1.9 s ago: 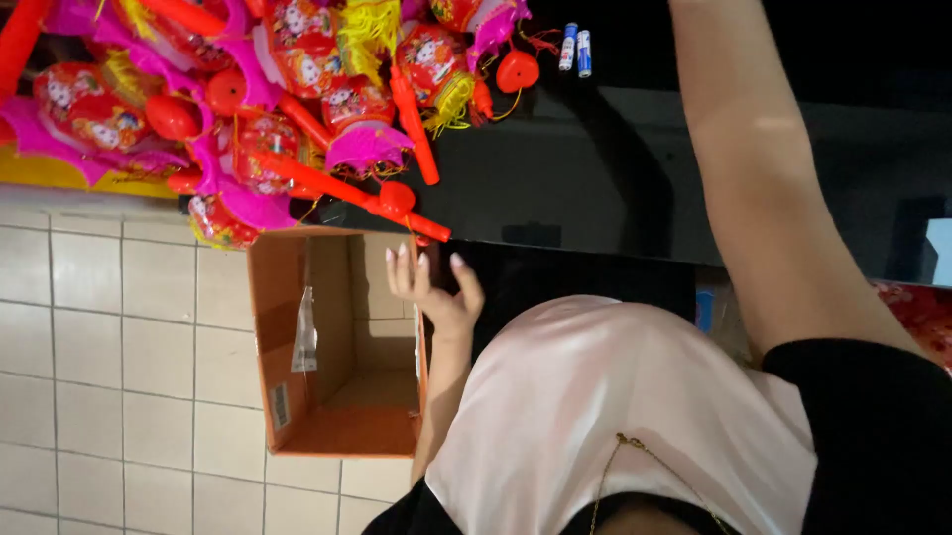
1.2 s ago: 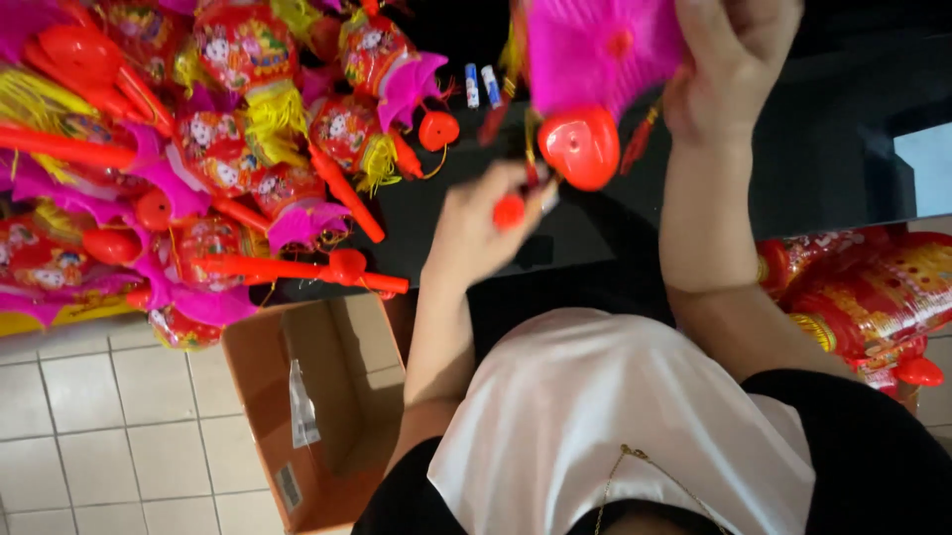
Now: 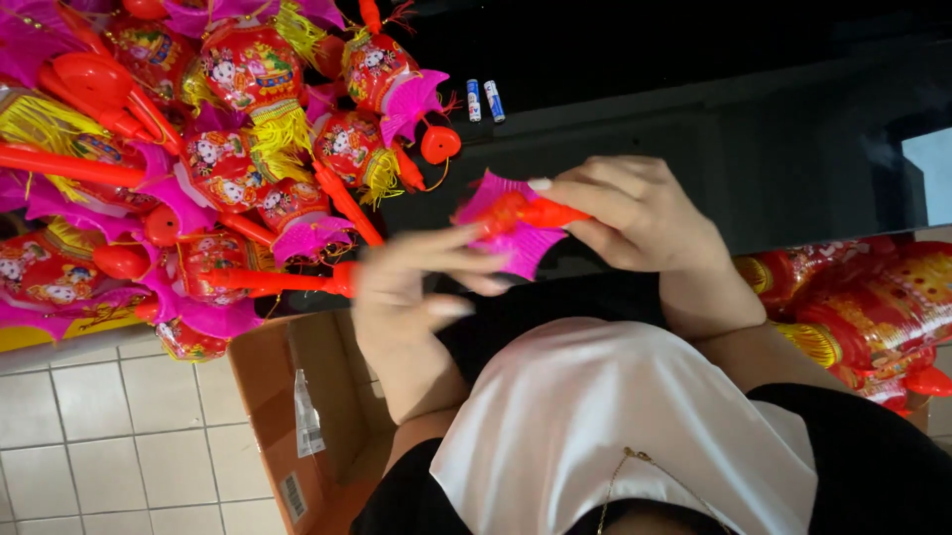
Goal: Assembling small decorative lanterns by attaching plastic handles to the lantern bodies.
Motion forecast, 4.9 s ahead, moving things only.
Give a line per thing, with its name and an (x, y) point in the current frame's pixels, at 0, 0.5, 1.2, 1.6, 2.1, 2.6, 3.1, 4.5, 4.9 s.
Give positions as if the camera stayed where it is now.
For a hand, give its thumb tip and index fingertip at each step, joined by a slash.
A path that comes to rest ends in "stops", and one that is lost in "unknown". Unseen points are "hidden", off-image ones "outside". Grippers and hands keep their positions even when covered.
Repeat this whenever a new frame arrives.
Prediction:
small red lantern with magenta roof and yellow tassel: (513, 230) (536, 209) (544, 179) (491, 151) (536, 151) (516, 172) (485, 159) (447, 141) (443, 143)
red plastic handle tube: (547, 214) (601, 89) (586, 85) (582, 101) (587, 81) (568, 118) (564, 121) (555, 97) (551, 105)
left hand: (475, 319)/(473, 206) (505, 248)/(530, 183) (561, 233)/(524, 230) (531, 198)/(513, 186) (543, 241)/(537, 224) (519, 223)/(530, 179) (519, 200)/(497, 192) (491, 178)/(455, 188) (487, 180)/(452, 189)
right hand: (561, 213)/(541, 187) (579, 100)/(606, 36) (584, 80)/(569, 46) (555, 111)/(559, 65) (564, 115)/(554, 85) (534, 147)/(525, 113) (539, 131)/(518, 94) (557, 92)/(533, 91) (552, 97)/(530, 111)

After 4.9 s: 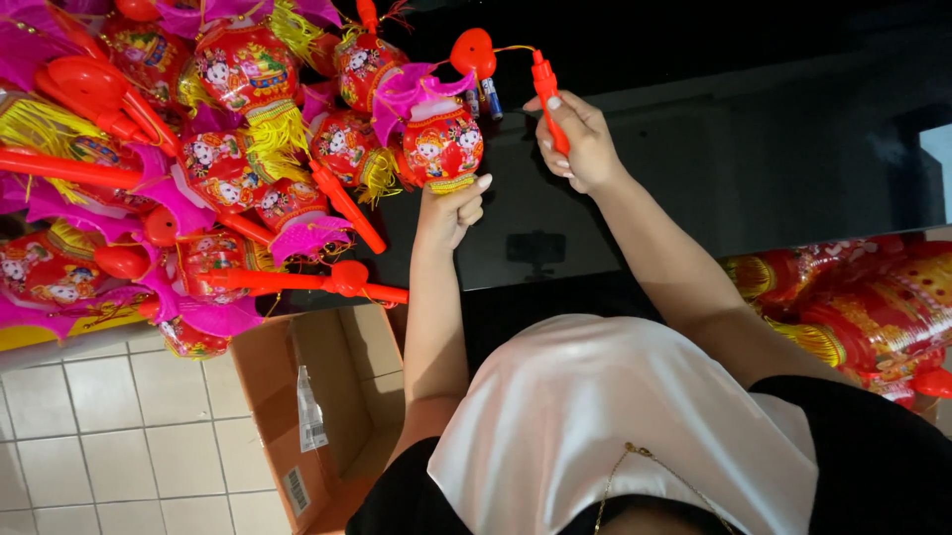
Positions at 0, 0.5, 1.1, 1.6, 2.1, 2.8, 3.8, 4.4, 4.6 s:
small red lantern with magenta roof and yellow tassel: (442, 144) (453, 146) (505, 215) (468, 195) (421, 177) (398, 199) stops
red plastic handle tube: (550, 106) (548, 124) (534, 142) (546, 179) (537, 136) (552, 138) (552, 114) (549, 106) (546, 107)
left hand: (486, 181)/(452, 191) (461, 181)/(466, 192) (490, 224)/(455, 162) (445, 197)/(419, 187) (470, 185)/(410, 168) (516, 113)/(521, 92) (508, 116)/(506, 100) (501, 115)/(497, 102) (500, 115)/(495, 102)
right hand: (551, 98)/(529, 112) (544, 110)/(525, 120) (553, 210)/(543, 191) (538, 198)/(525, 177) (528, 109)/(510, 121) (540, 119)/(544, 150) (543, 129)/(557, 110) (561, 103)/(561, 96) (571, 83)/(595, 128)

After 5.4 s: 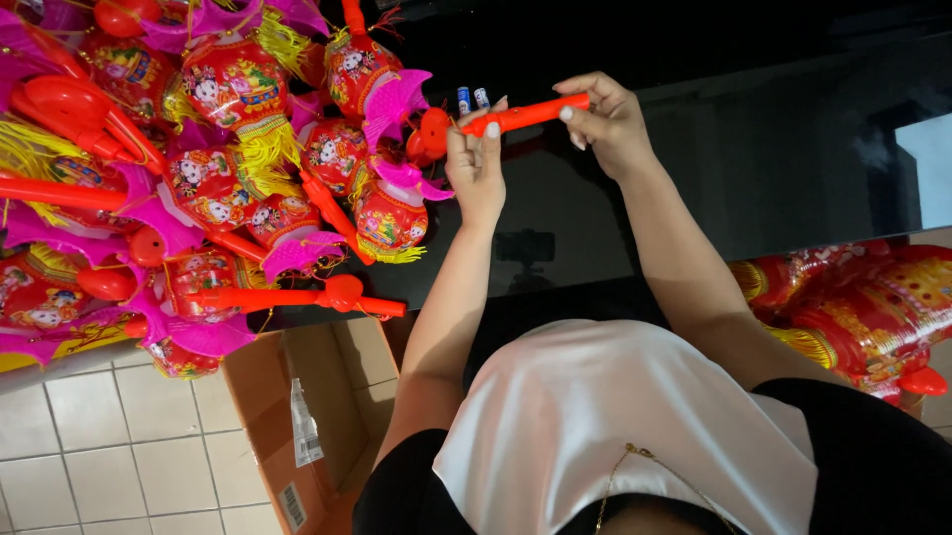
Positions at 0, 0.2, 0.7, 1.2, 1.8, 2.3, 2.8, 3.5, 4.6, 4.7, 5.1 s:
red plastic handle tube: (541, 113) (541, 120) (545, 114) (505, 123) (491, 148) (494, 144) (511, 145) (518, 126) stops
blue and white AA battery: (463, 101) (463, 101) (463, 101) (463, 101) hidden hidden (530, 89) (536, 77) hidden hidden hidden
blue and white AA battery: (482, 100) (482, 100) (482, 100) (482, 100) hidden hidden hidden (568, 107) (529, 81) (532, 71) (537, 80)
left hand: (493, 131)/(487, 117) (494, 130)/(488, 119) (491, 131)/(487, 119) (501, 132)/(482, 137) (498, 142)/(477, 153) (501, 134)/(480, 140) (519, 135)/(498, 137) (528, 131)/(505, 129) stops
right hand: (562, 108)/(559, 90) (573, 92)/(552, 93) (563, 108)/(559, 90) (527, 144)/(539, 127) (470, 113)/(444, 74) (496, 92)/(493, 64) (523, 93)/(524, 71) (549, 64)/(547, 59) (534, 91)/(520, 66) (535, 76)/(534, 48) (533, 80)/(547, 66)

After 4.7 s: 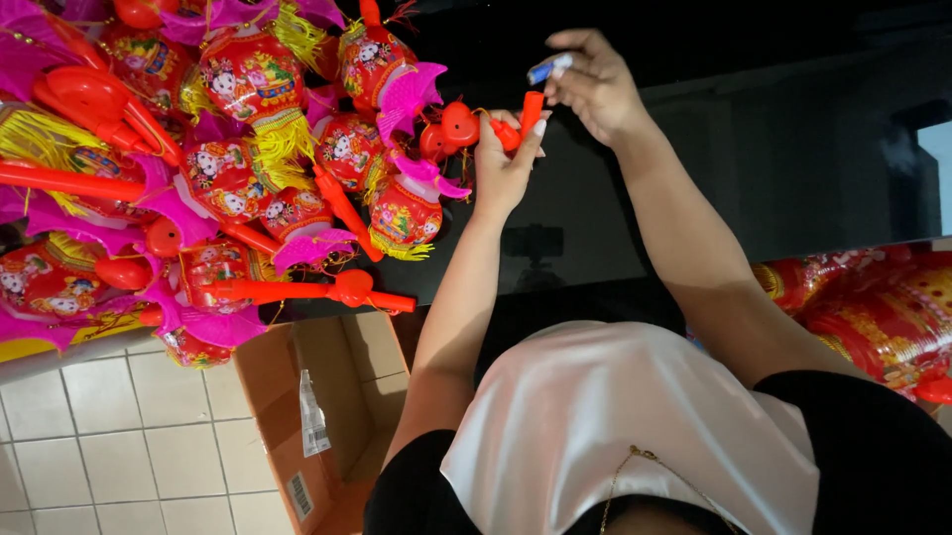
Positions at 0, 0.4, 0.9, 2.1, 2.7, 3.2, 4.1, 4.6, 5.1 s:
blue and white AA battery: (549, 68) (554, 78) (572, 90) hidden hidden hidden hidden hidden hidden
left hand: (539, 126)/(515, 130) (542, 130)/(518, 130) (553, 139)/(526, 137) (505, 106)/(505, 114) (472, 103)/(497, 75) (485, 107)/(486, 90) (509, 109)/(493, 106) (508, 111)/(501, 77) (514, 109)/(507, 85)
right hand: (552, 73)/(551, 45) (550, 77)/(564, 63) (565, 90)/(561, 86) (525, 148)/(525, 86) (529, 138)/(528, 116) (524, 142)/(525, 120) (526, 145)/(545, 134) (538, 124)/(536, 151) (531, 138)/(541, 129)

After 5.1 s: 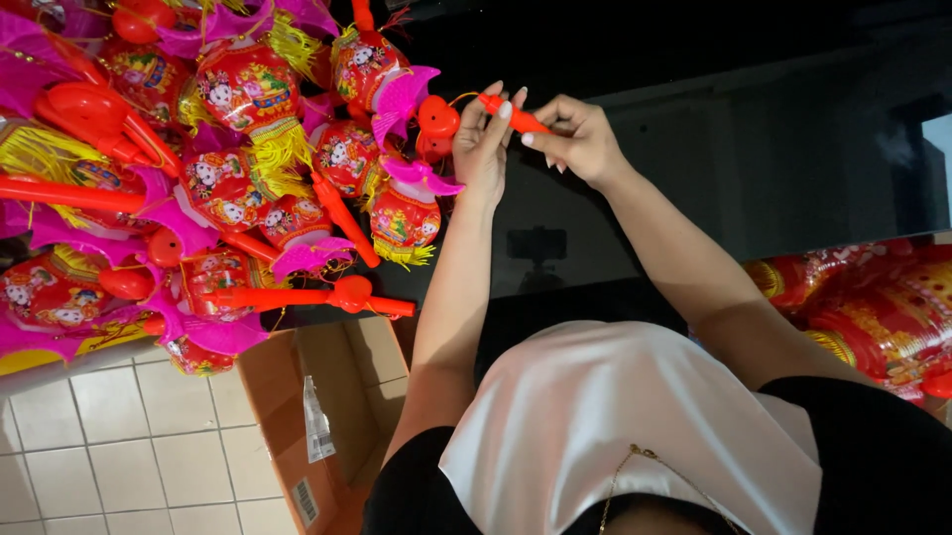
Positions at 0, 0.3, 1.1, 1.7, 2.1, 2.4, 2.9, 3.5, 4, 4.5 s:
small red lantern with magenta roof and yellow tassel: (405, 215) (405, 215) (405, 215) (405, 215) (405, 215) (405, 215) (405, 215) (405, 215) (435, 170) (505, 149)
red plastic handle tube: (533, 126) (539, 135) (531, 132) (538, 140) (552, 146) (550, 145) (548, 144) (543, 120) (563, 102) (580, 88)
left hand: (507, 111)/(499, 88) (506, 113)/(498, 83) (509, 113)/(501, 86) (512, 116)/(504, 90) (515, 119)/(507, 90) (513, 120)/(509, 91) (509, 121)/(512, 91) (534, 125)/(522, 87) (563, 163)/(554, 116) (516, 158)/(443, 106)
right hand: (524, 139)/(533, 131) (534, 122)/(524, 116) (524, 134)/(525, 120) (527, 130)/(527, 125) (536, 121)/(528, 134) (530, 140)/(543, 140) (542, 113)/(533, 169) (543, 107)/(534, 125) (566, 86)/(550, 105) (583, 71)/(568, 96)

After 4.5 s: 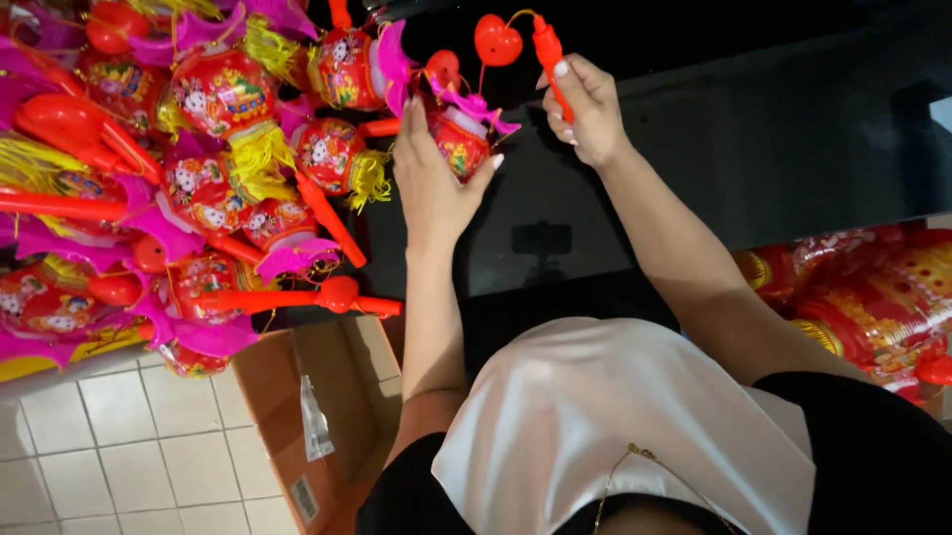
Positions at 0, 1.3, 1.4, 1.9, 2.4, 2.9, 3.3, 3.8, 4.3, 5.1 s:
small red lantern with magenta roof and yellow tassel: (457, 144) (485, 204) (497, 217) (503, 183) (471, 131) (487, 132) (483, 127) (481, 114) (481, 117) (484, 132)
red plastic handle tube: (556, 80) (528, 106) (519, 103) (543, 84) (555, 115) (561, 117) (559, 112) (558, 131) (551, 122) (555, 142)
small red lantern with magenta roof and yellow tassel: (351, 68) (442, 70) (438, 70) (421, 72) (381, 49) stops
left hand: (495, 153)/(419, 103) (456, 223)/(513, 170) (462, 230)/(524, 182) (473, 209)/(516, 150) (474, 162)/(450, 96) (478, 166)/(474, 100) (466, 157)/(463, 98) (452, 129)/(473, 109) (428, 122)/(499, 98) (471, 159)/(480, 107)
right hand: (559, 63)/(546, 89) (522, 153)/(504, 81) (512, 153)/(501, 82) (524, 102)/(524, 79) (565, 83)/(522, 96) (561, 91)/(544, 122) (562, 87)/(541, 116) (557, 92)/(535, 124) (568, 90)/(539, 115) (552, 125)/(542, 125)

